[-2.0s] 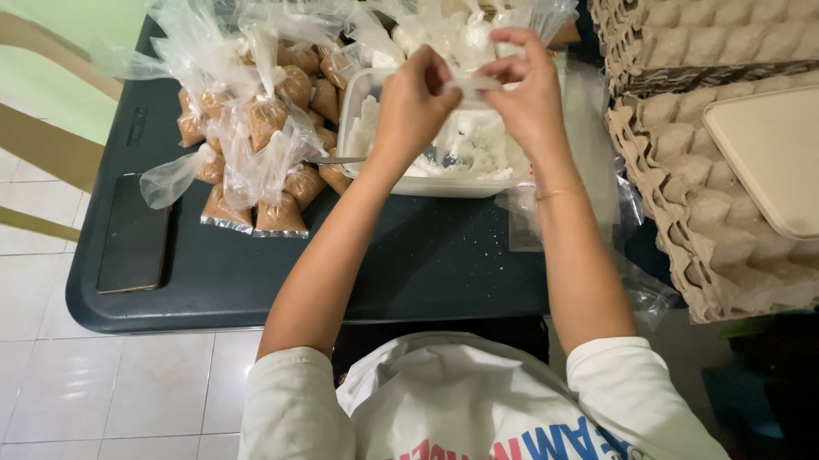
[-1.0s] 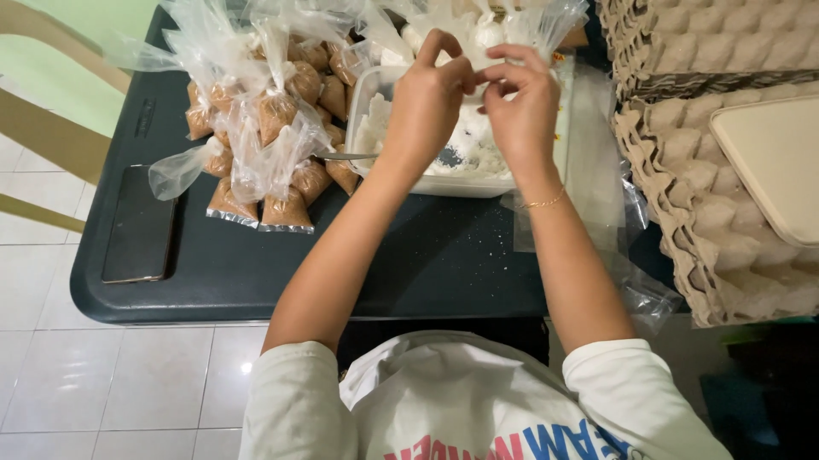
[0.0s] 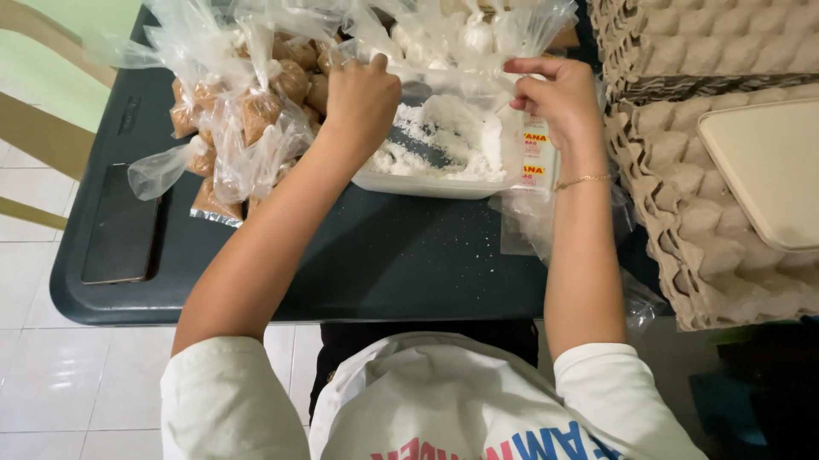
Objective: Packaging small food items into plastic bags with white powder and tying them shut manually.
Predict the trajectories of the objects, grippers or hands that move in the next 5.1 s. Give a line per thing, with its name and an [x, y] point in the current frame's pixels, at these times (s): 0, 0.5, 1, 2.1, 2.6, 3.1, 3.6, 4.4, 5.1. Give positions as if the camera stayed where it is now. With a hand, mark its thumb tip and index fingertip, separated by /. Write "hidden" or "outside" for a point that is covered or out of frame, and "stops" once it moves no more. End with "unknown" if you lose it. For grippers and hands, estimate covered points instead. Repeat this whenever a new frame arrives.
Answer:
metal spoon: [404, 138] [432, 149] [412, 122] [488, 43] [391, 139] [408, 156] [404, 119] [464, 86] [428, 141]
small clear plastic bag: [496, 100] [500, 95] [481, 98] hidden [477, 110] [479, 111] [478, 109] [480, 105] [482, 101]
left hand: [371, 94]/[374, 108] [419, 141]/[437, 150] [392, 119]/[404, 125] [476, 91]/[468, 102] [356, 110]/[364, 122] [389, 145]/[402, 159] [390, 118]/[397, 120] [489, 86]/[490, 104] [409, 136]/[416, 144]
right hand: [518, 88]/[505, 67] [524, 84]/[507, 63] [489, 95]/[479, 69] [472, 119]/[455, 83] [495, 106]/[481, 78] [500, 111]/[483, 83] [498, 110]/[482, 86] [497, 116]/[501, 98] [502, 105]/[490, 64]

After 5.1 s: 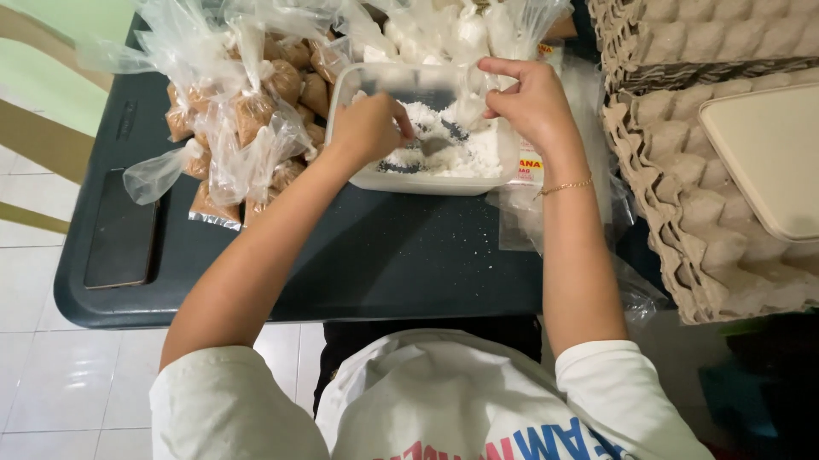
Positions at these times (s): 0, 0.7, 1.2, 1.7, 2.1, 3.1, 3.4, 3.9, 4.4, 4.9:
metal spoon: [420, 141] [411, 104] [406, 107] [403, 108] [400, 110] [438, 83] [452, 73] [344, 152] [332, 149] [310, 145]
small clear plastic bag: [472, 100] [469, 98] [471, 105] [472, 113] [464, 102] [459, 115] [459, 112] [460, 107] [463, 110] [477, 75]
left hand: [401, 136]/[408, 144] [394, 100]/[399, 107] [469, 56]/[469, 69] [434, 42]/[458, 60] [377, 92]/[380, 108] [427, 36]/[434, 49] [473, 59]/[477, 76] [299, 120]/[324, 110] [418, 98]/[466, 85] [461, 34]/[449, 31]
right hand: [491, 103]/[480, 62] [488, 105]/[473, 70] [481, 105]/[460, 67] [480, 98]/[474, 66] [488, 100]/[474, 62] [470, 115]/[456, 74] [482, 108]/[468, 70] [489, 108]/[472, 71] [487, 100]/[464, 63] [530, 14]/[526, 5]

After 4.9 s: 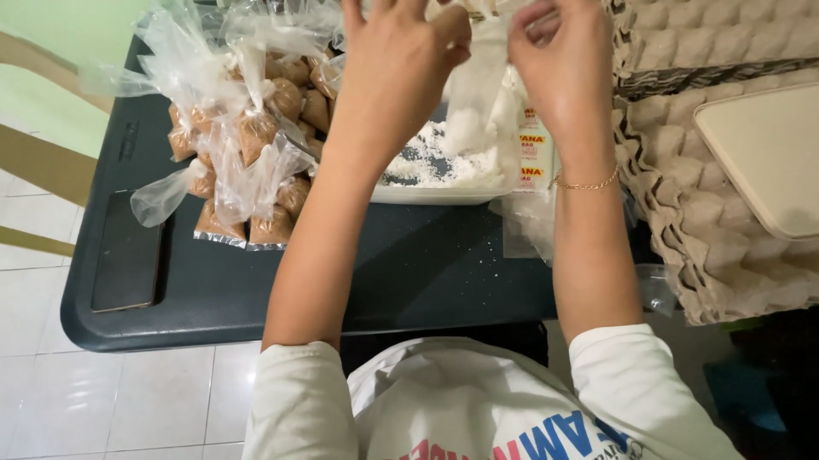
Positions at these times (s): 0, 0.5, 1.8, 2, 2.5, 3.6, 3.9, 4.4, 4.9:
small clear plastic bag: [476, 87] [461, 103] [472, 118] [481, 109] [452, 101] [440, 108] [447, 100] [440, 102] [447, 108]
left hand: [460, 48]/[449, 45] [467, 44]/[473, 43] [441, 114]/[436, 129] [470, 132]/[475, 147] [457, 126]/[457, 91] [432, 101]/[428, 99] [441, 91]/[436, 87] [430, 98]/[428, 103] [448, 98]/[434, 98]
right hand: [527, 26]/[522, 18] [452, 107]/[457, 34] [467, 96]/[465, 94] [484, 62]/[480, 60] [460, 79]/[461, 76] [444, 104]/[462, 74] [449, 83]/[472, 62] [439, 99]/[461, 77] [446, 83]/[467, 66]

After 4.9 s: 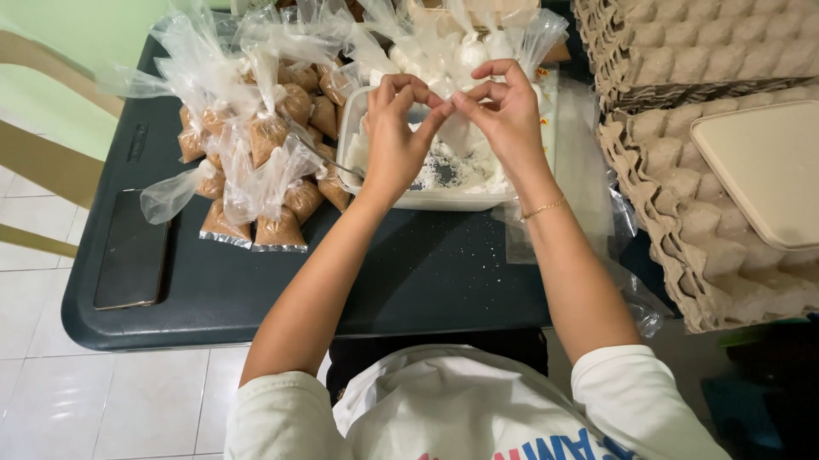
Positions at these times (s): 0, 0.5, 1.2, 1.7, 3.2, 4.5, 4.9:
small clear plastic bag: [453, 118] [434, 144] [525, 51] [499, 62] [506, 54] stops
small clear plastic bag: hidden hidden hidden hidden [543, 113] [450, 101] [443, 118]
left hand: [455, 108]/[441, 108] [443, 101]/[442, 99] [412, 81]/[416, 73] [412, 83]/[416, 79] [483, 123]/[477, 101] [433, 92]/[429, 75] [433, 100]/[425, 100]
right hand: [453, 94]/[473, 78] [440, 127]/[431, 126] [559, 17]/[550, 19] [505, 34]/[508, 44] [554, 61]/[544, 57] [467, 82]/[466, 94] [431, 107]/[443, 104]

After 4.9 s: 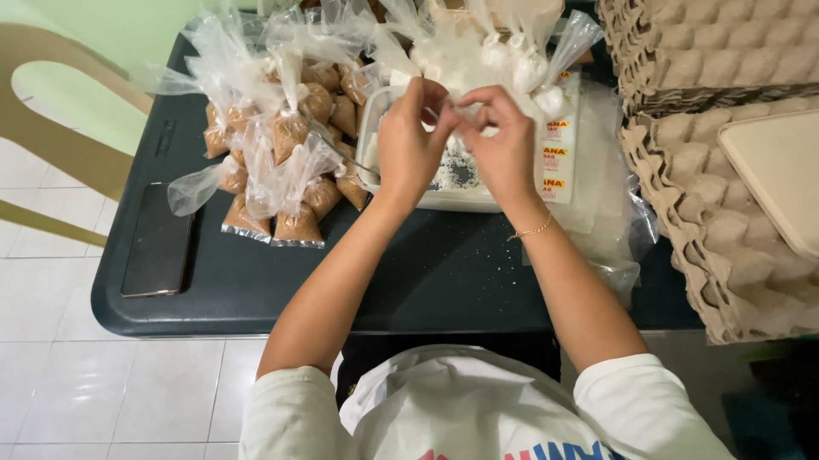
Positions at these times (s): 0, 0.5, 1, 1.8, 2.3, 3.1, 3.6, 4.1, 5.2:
metal spoon: [357, 164] [357, 164] [357, 164] [357, 164] [357, 164] [357, 164] [383, 171] [405, 177] [423, 170]
small clear plastic bag: [461, 123] [475, 120] [447, 116] [431, 116] [476, 118] [482, 116] [499, 109] [489, 111] [489, 116]
left hand: [451, 105]/[443, 105] [470, 122]/[475, 103] [432, 97]/[435, 84] [419, 92]/[415, 79] [464, 126]/[455, 123] [464, 116]/[474, 114] [415, 140]/[404, 115] [344, 174]/[358, 188] [382, 153]/[382, 164]
right hand: [449, 112]/[461, 109] [485, 114]/[491, 82] [450, 130]/[465, 110] [443, 127]/[460, 101] [478, 98]/[500, 71] [482, 112]/[499, 90] [505, 101]/[493, 89] [500, 102]/[488, 92] [504, 110]/[490, 99]

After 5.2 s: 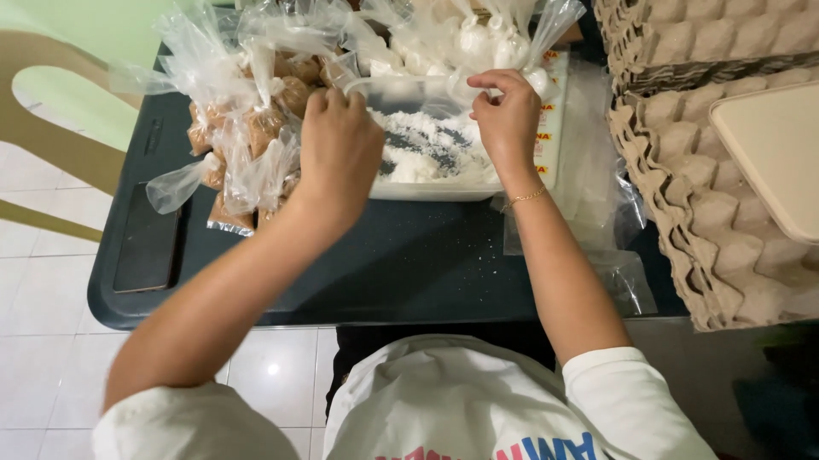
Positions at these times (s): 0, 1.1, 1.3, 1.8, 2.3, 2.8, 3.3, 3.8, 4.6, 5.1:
metal spoon: [386, 160] [395, 133] [383, 124] [405, 146] [386, 113] [404, 110] [420, 107] [431, 144] [385, 101] [424, 96]
small clear plastic bag: [466, 102] [479, 88] [472, 88] [466, 90] [455, 116] [461, 108] [468, 100] [474, 94] [466, 111] [455, 120]
left hand: [356, 144]/[357, 155] [355, 136]/[375, 120] [350, 133]/[365, 130] [379, 142]/[402, 146] [361, 108]/[378, 115] [457, 90]/[454, 89] [389, 76]/[385, 90] [415, 145]/[429, 150] [364, 100]/[376, 105] [386, 77]/[401, 86]
right hand: [481, 95]/[466, 85] [500, 78]/[487, 61] [494, 80]/[480, 64] [478, 92]/[465, 67] [448, 124]/[435, 93] [442, 128]/[467, 131] [469, 92]/[467, 55] [482, 73]/[486, 37] [466, 100]/[461, 62] [448, 115]/[440, 86]

